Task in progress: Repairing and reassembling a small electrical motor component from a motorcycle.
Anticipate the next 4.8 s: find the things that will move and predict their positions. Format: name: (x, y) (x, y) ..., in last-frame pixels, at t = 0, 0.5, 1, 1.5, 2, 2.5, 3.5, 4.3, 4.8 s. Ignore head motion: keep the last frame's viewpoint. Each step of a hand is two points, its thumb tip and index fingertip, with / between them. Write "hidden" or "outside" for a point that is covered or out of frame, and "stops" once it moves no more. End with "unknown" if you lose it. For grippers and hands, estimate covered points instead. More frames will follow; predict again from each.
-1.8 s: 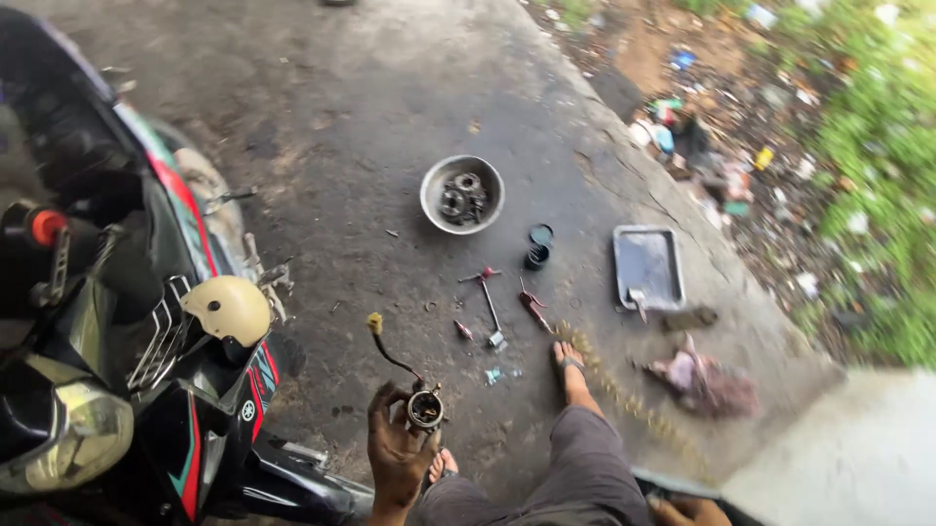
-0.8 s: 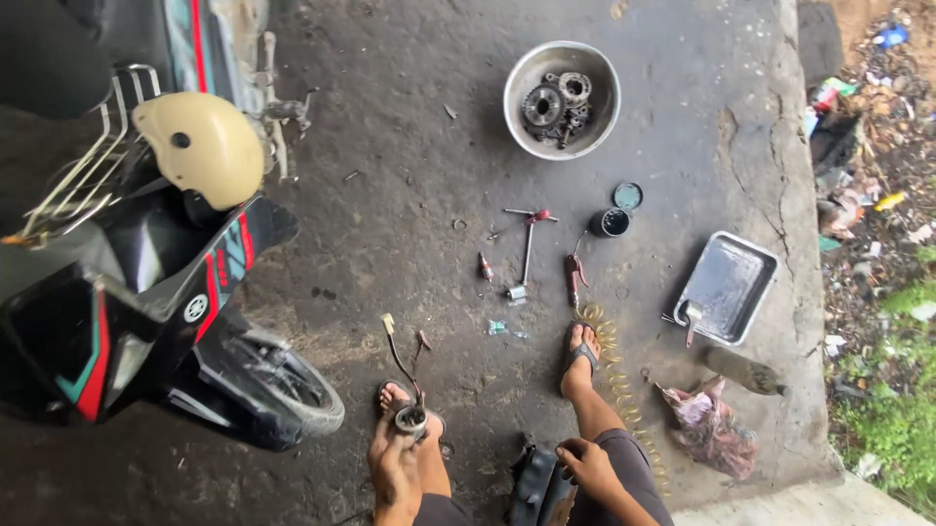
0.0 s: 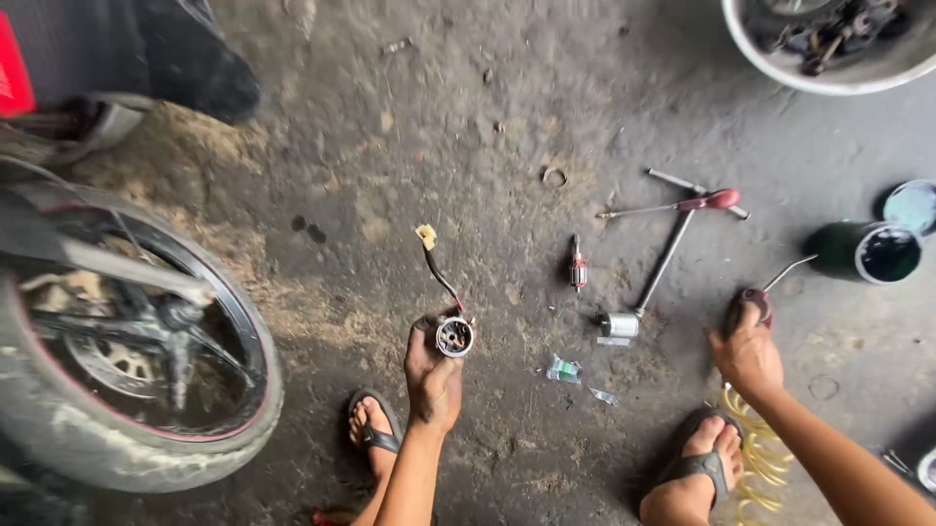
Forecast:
round motor brush housing with wire and yellow connector: (453, 336) (445, 319) (461, 302) (461, 292) (460, 292) (466, 291) (489, 295) (346, 442) (425, 374)
red air blow gun with coiled yellow hose: (752, 307) (771, 315) (559, 443) (555, 415) (553, 418) (549, 411) (624, 395) (782, 386) (749, 353)
left hand: (457, 353)/(440, 318) (446, 326)/(433, 297) (462, 290)/(455, 270) (463, 282)/(456, 262) (459, 282)/(454, 261) (456, 281)/(460, 259) (480, 288)/(484, 265) (317, 439)/(366, 410) (413, 354)/(439, 345)
right hand: (712, 337)/(748, 304) (750, 326)/(774, 321) (565, 433)/(577, 408) (559, 408)/(592, 406) (560, 413)/(589, 409) (556, 411)/(585, 403) (627, 397)/(651, 385) (766, 408)/(799, 388) (730, 364)/(763, 351)

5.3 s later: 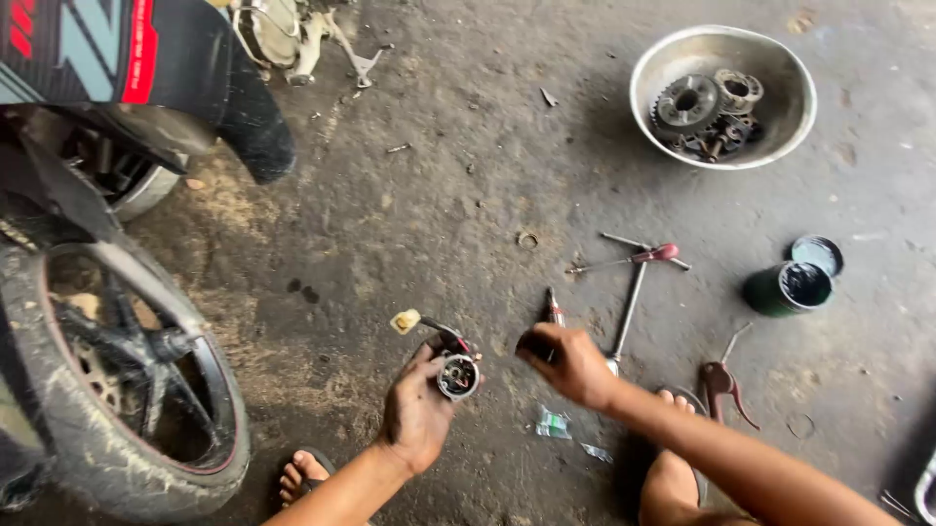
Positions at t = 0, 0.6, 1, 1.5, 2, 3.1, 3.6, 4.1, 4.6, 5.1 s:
round motor brush housing with wire and yellow connector: (458, 376) (487, 396) (502, 390) (441, 350) (430, 323) (420, 342) (414, 340) (421, 338) (438, 345) (470, 341)
silver cylindrical motor casing: (600, 369) (600, 369) (600, 369) (600, 369) (600, 369) (579, 378) (608, 360) (609, 364) stops
left hand: (436, 357)/(452, 339) (466, 384)/(478, 346) (484, 384)/(485, 338) (430, 348)/(431, 313) (413, 320)/(416, 291) (402, 330)/(409, 309) (396, 328)/(402, 309) (403, 327)/(411, 310) (416, 329)/(425, 308) (457, 337)/(453, 305)
right hand: (529, 356)/(532, 349) (514, 424)/(502, 397) (521, 419)/(513, 389) (616, 304)/(618, 289) (584, 320)/(588, 316) (560, 398)/(577, 399) (588, 385)/(615, 379) (559, 363)/(554, 357) (554, 365)/(552, 356) (497, 368)/(492, 343)

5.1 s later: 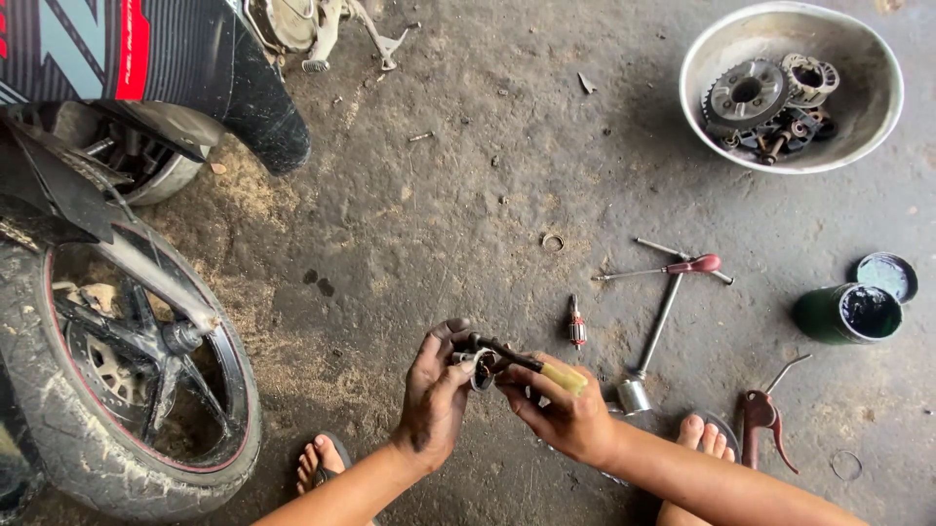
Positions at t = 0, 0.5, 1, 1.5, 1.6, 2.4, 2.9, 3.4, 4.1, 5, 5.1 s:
round motor brush housing with wire and yellow connector: (481, 367) (493, 370) (494, 371) (492, 367) (491, 366) (494, 371) (494, 373) (495, 373) (497, 373) (497, 381) (496, 384)
left hand: (468, 363)/(466, 325) (479, 364)/(477, 325) (488, 371)/(482, 328) (495, 374)/(481, 326) (493, 372)/(478, 324) (486, 374)/(472, 325) (489, 375)/(473, 325) (493, 375)/(474, 324) (492, 372)/(476, 325) stops
right hand: (509, 398)/(505, 371) (515, 397)/(508, 368) (511, 395)/(515, 369) (511, 391)/(523, 372) (517, 385)/(531, 369) (522, 411)/(515, 389) (512, 402)/(521, 380) (512, 401)/(514, 374) (521, 406)/(510, 376) (519, 414)/(510, 384) (520, 415)/(508, 385)

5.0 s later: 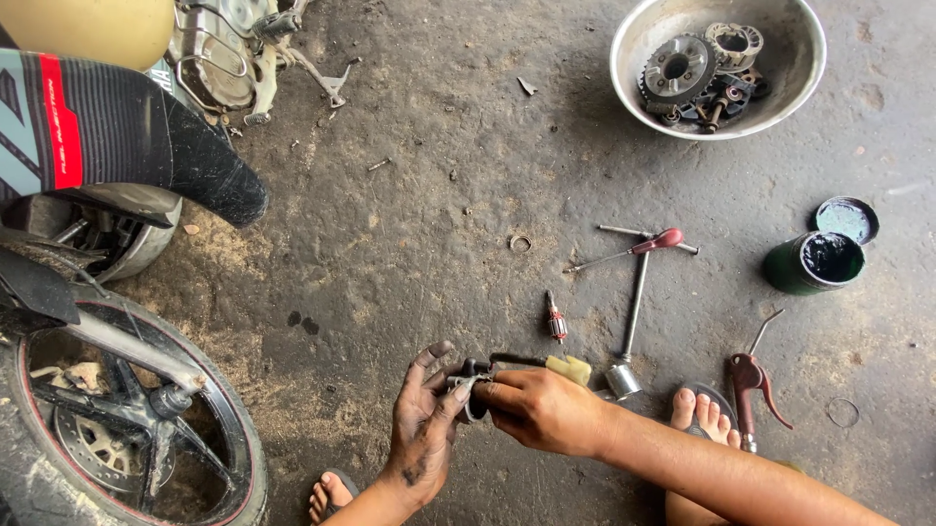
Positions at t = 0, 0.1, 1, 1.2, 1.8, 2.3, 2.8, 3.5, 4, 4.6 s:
right hand: (493, 424)/(479, 396) (495, 424)/(478, 397) (488, 432)/(475, 411) (485, 435)/(473, 409) (492, 446)/(473, 413) (501, 446)/(478, 405) (500, 434)/(483, 408) (505, 421)/(483, 393) (502, 421)/(483, 395) (498, 441)/(480, 396)

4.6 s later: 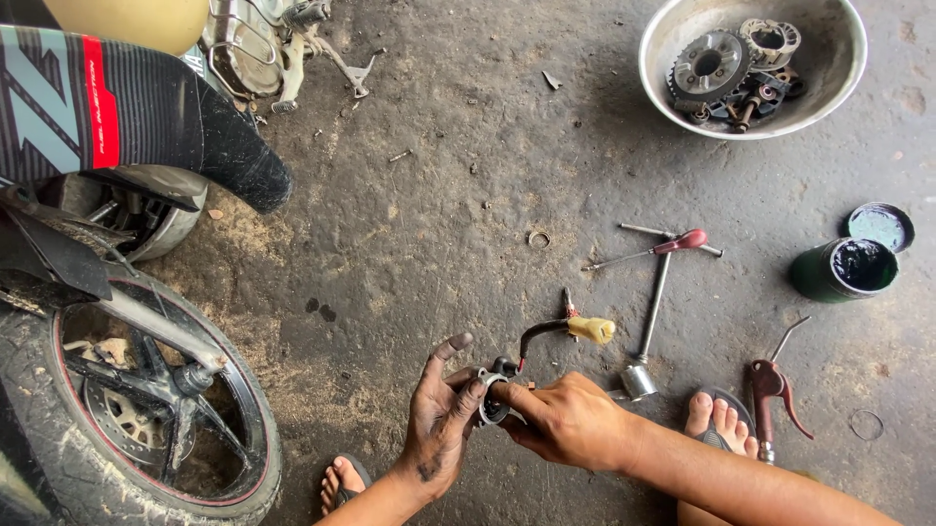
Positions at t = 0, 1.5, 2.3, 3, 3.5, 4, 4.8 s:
round motor brush housing with wire and yellow connector: (494, 399) (490, 395) (497, 387) (494, 397) (483, 389) (467, 375) (450, 360)
left hand: (477, 384)/(466, 338) (471, 376)/(470, 337) (499, 420)/(491, 379) (497, 428)/(492, 387) (489, 417)/(482, 388) (472, 395)/(460, 371) (457, 386)/(446, 357)
right hand: (511, 435)/(495, 389) (510, 435)/(491, 393) (522, 420)/(504, 385) (526, 428)/(508, 399) (523, 429)/(523, 409) (527, 390)/(527, 378) (575, 343)/(578, 336)

